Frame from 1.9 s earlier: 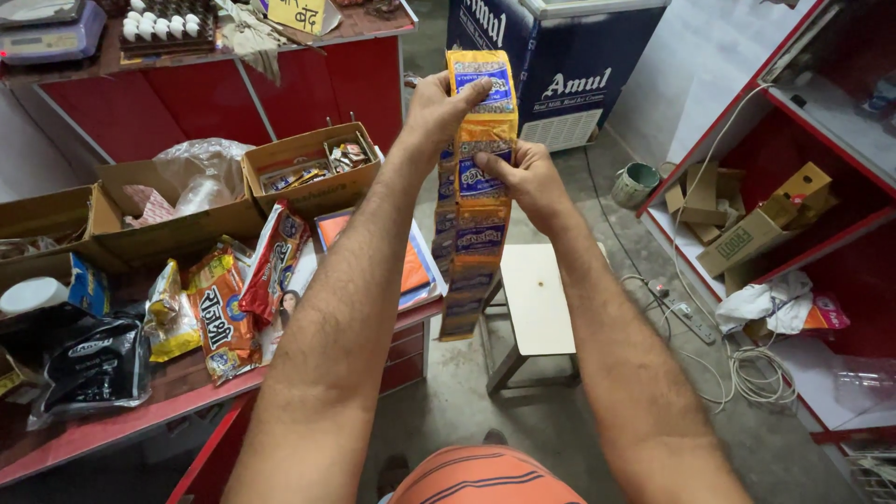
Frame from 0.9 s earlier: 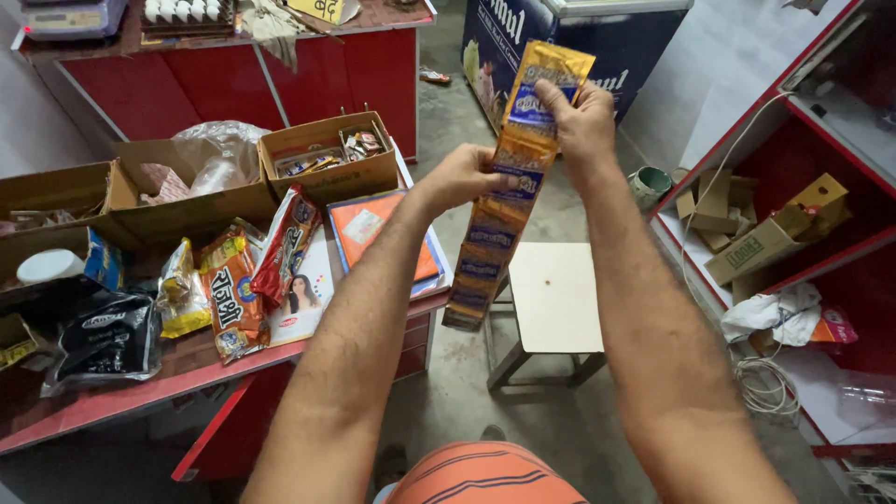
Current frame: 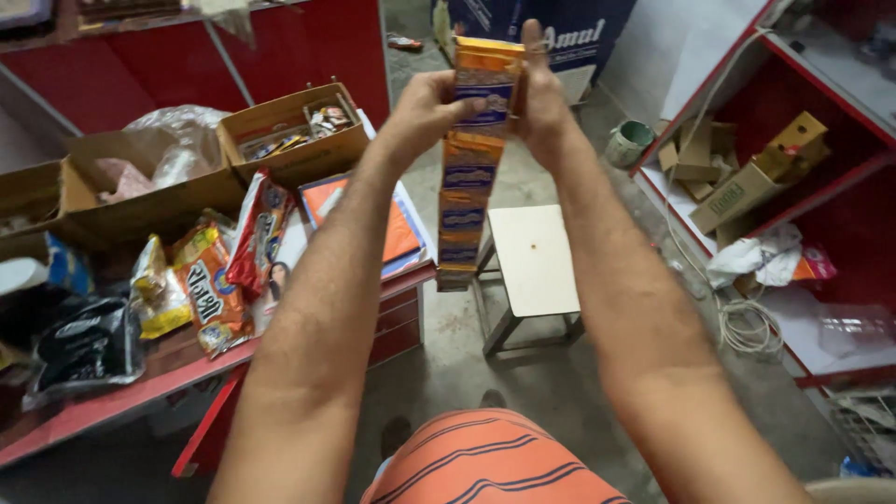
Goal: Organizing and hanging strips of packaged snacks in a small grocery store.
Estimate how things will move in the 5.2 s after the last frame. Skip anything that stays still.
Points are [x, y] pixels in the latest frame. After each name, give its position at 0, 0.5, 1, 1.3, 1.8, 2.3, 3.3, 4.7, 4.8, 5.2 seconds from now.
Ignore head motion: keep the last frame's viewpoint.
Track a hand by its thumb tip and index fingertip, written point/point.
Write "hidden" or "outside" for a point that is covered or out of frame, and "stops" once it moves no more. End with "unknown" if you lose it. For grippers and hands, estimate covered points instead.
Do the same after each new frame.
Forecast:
left hand: [484, 105]/[486, 91] [488, 92]/[490, 85] [488, 77]/[491, 75] [489, 75]/[489, 74] [486, 68]/[488, 65] [444, 31]/[476, 86] [498, 33]/[497, 29] [496, 23]/[503, 44] [505, 42]/[508, 52] [470, 5]/[473, 32]
right hand: [539, 31]/[478, 62] [525, 47]/[482, 79] [494, 83]/[482, 76] [479, 108]/[480, 82] [456, 154]/[456, 127] [474, 87]/[473, 76] [482, 131]/[476, 108] [515, 18]/[509, 21] outside/[516, 2] outside/[499, 12]

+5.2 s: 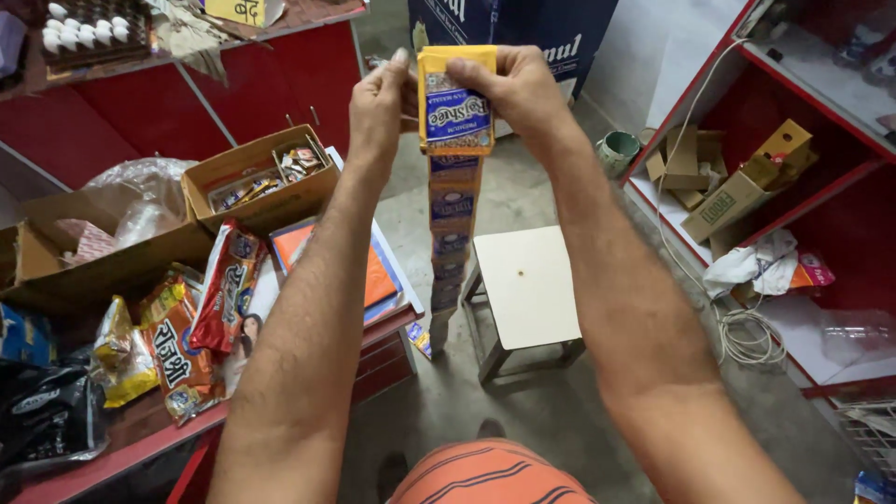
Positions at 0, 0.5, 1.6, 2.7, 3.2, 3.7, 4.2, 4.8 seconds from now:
left hand: [421, 67]/[429, 90] [450, 124]/[453, 114] [462, 91]/[459, 77] [435, 91]/[438, 97] [461, 98]/[461, 87] [440, 35]/[442, 16] [427, 11]/outside outside
right hand: [455, 63]/[451, 73] [495, 27]/[499, 31] [460, 140]/[464, 90] [457, 75]/[463, 60] [490, 44]/[490, 50] [464, 11]/outside [439, 19]/outside outside

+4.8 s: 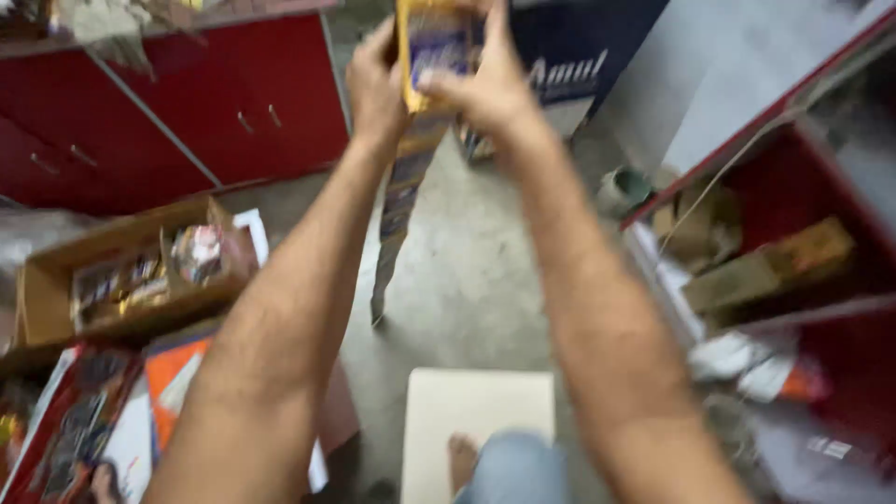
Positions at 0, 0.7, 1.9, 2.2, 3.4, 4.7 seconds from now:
left hand: [419, 57]/[423, 30] outside unknown
right hand: [426, 91]/[467, 15] outside unknown

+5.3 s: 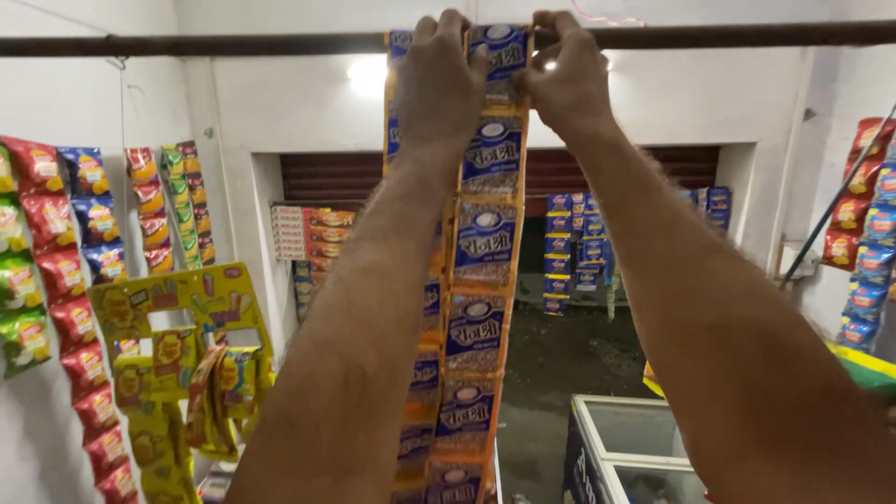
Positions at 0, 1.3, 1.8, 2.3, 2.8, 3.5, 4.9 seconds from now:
right hand: [513, 77]/[534, 23] [545, 80]/[560, 96] [536, 80]/[561, 78] [555, 146]/[552, 163] [569, 143]/[569, 148] [559, 195]/[573, 182] [528, 298]/[542, 266]

